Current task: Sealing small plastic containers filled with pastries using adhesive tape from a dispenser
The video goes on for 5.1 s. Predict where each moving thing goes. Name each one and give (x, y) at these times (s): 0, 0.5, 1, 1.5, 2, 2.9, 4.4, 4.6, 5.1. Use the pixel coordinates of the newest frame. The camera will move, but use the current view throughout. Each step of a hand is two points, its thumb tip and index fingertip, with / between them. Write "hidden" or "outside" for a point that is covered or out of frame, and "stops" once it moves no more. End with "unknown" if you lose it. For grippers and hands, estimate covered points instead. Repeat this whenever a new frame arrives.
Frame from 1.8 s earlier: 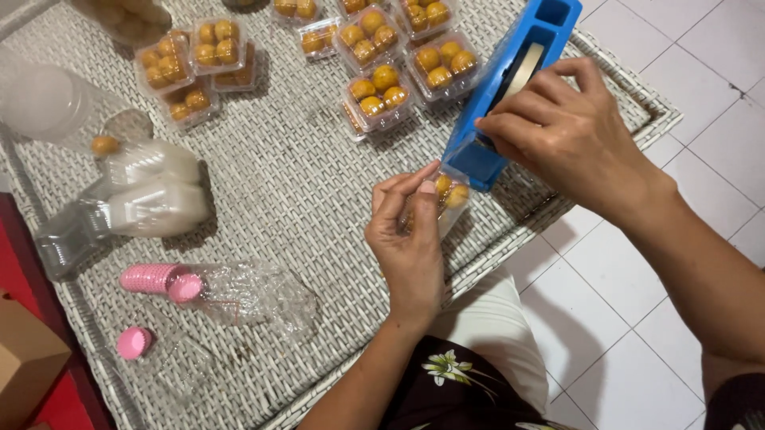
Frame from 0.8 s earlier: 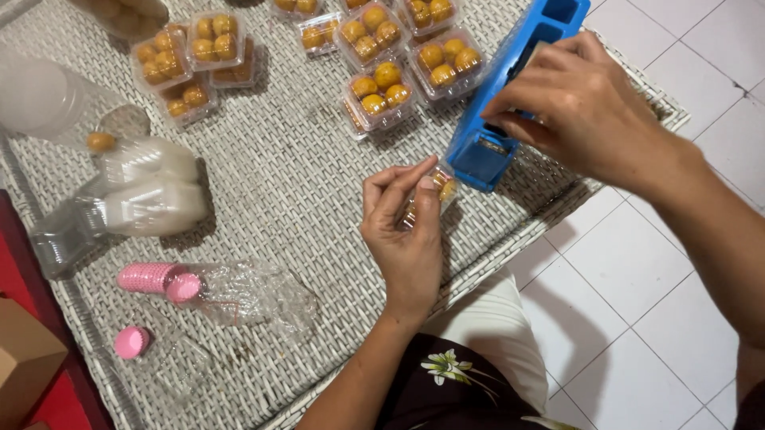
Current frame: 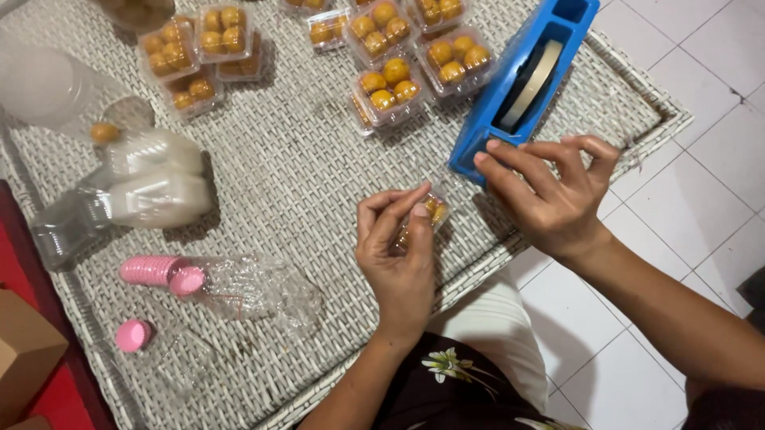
small clear plastic container with four pastries: (424, 220) (427, 222) (427, 221) (413, 234) (364, 268) (308, 299) (309, 293) stops
left hand: (420, 207)/(423, 185) (429, 210)/(431, 187) (428, 208)/(430, 186) (420, 217)/(426, 200) (343, 242)/(355, 236) (281, 274)/(294, 257) (275, 280)/(286, 260) stops
right hand: (477, 165)/(480, 159) (492, 163)/(488, 167) (515, 160)/(495, 160) (502, 186)/(489, 187) (452, 227)/(441, 213) (318, 267)/(286, 236) (314, 255)/(304, 243) (300, 248)/(294, 240) (307, 258)/(300, 247)

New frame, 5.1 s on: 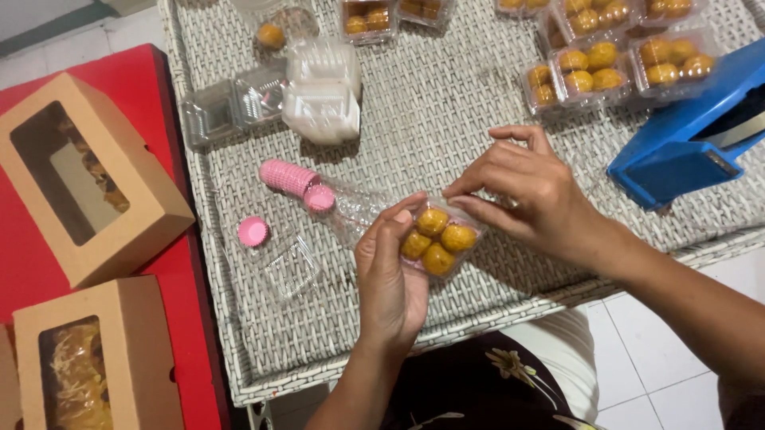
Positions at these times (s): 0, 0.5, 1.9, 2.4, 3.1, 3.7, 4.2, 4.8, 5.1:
small clear plastic container with four pastries: (439, 239) (444, 240) (427, 237) (429, 237) (442, 232) (441, 240) (433, 240) (445, 244) (452, 250)
left hand: (406, 216)/(421, 200) (410, 216)/(422, 202) (392, 215)/(402, 197) (387, 217)/(398, 199) (415, 224)/(417, 179) (422, 220)/(422, 191) (417, 222)/(410, 195) (434, 230)/(426, 204) (448, 239)/(440, 212)
right hand: (453, 208)/(452, 195) (469, 214)/(454, 201) (473, 202)/(477, 191) (478, 213)/(470, 202) (489, 217)/(479, 203) (493, 225)/(481, 207) (507, 217)/(496, 200) (478, 228)/(457, 210) (491, 215)/(481, 218)

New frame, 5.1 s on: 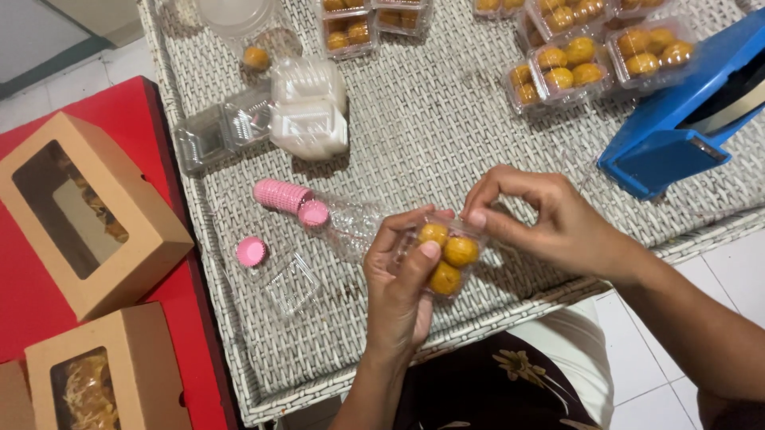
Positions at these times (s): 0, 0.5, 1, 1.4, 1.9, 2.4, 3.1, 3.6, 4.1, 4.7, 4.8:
small clear plastic container with four pastries: (441, 256) (458, 264) (458, 261) (439, 242) (441, 245) (413, 239) (410, 242) (405, 242) (402, 240) (392, 232) (396, 231)
left hand: (435, 245)/(427, 219) (469, 253)/(449, 227) (472, 248)/(456, 217) (431, 231)/(425, 202) (440, 239)/(420, 214) (391, 230)/(382, 196) (380, 235)/(370, 208) (376, 238)/(361, 212) (377, 239)/(362, 213) (363, 231)/(347, 209) (368, 230)/(352, 205)
right hand: (476, 218)/(467, 222) (466, 233)/(461, 224) (456, 232)/(457, 227) (482, 208)/(470, 205) (465, 225)/(481, 225) (477, 229)/(469, 198) (454, 232)/(457, 214) (444, 235)/(446, 220) (453, 229)/(443, 220) (443, 242)/(435, 235) (458, 210)/(454, 213)

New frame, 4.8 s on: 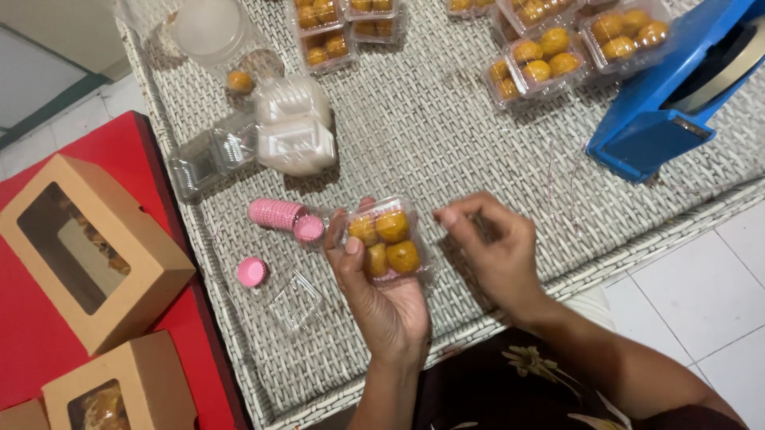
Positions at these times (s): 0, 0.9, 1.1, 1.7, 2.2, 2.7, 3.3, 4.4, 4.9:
small clear plastic container with four pastries: (385, 241) (407, 244) (411, 245) (438, 257) (450, 243) (443, 257) (451, 268) (449, 237) (457, 256)
left hand: (357, 244)/(340, 220) (384, 236)/(370, 212) (389, 238)/(374, 214) (433, 242)/(422, 225) (425, 246)/(410, 203) (453, 249)/(436, 237) (468, 257)/(445, 227) (408, 235)/(409, 230) (422, 232)/(433, 237)
right hand: (444, 215)/(441, 218) (441, 215)/(441, 215) (446, 211)/(446, 220) (460, 228)/(463, 231) (467, 205)/(464, 206) (464, 223)/(469, 231) (456, 225)/(468, 236) (485, 191)/(483, 215) (456, 218)/(460, 224)

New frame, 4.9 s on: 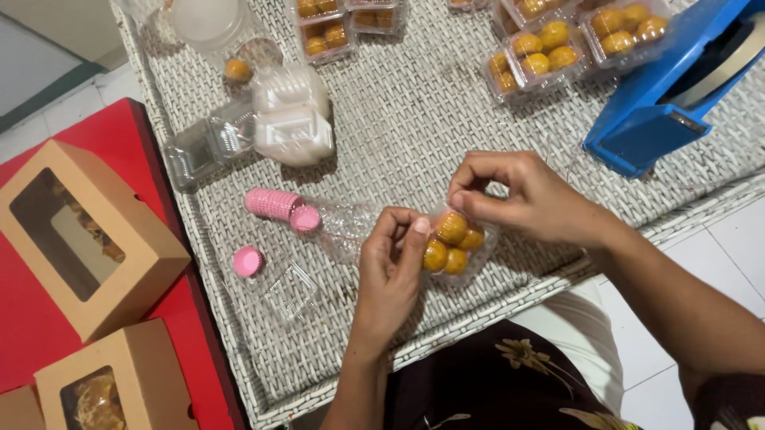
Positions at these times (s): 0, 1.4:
left hand: (420, 219)/(430, 225) (451, 239)/(424, 212)
right hand: (454, 206)/(458, 212) (428, 224)/(442, 219)

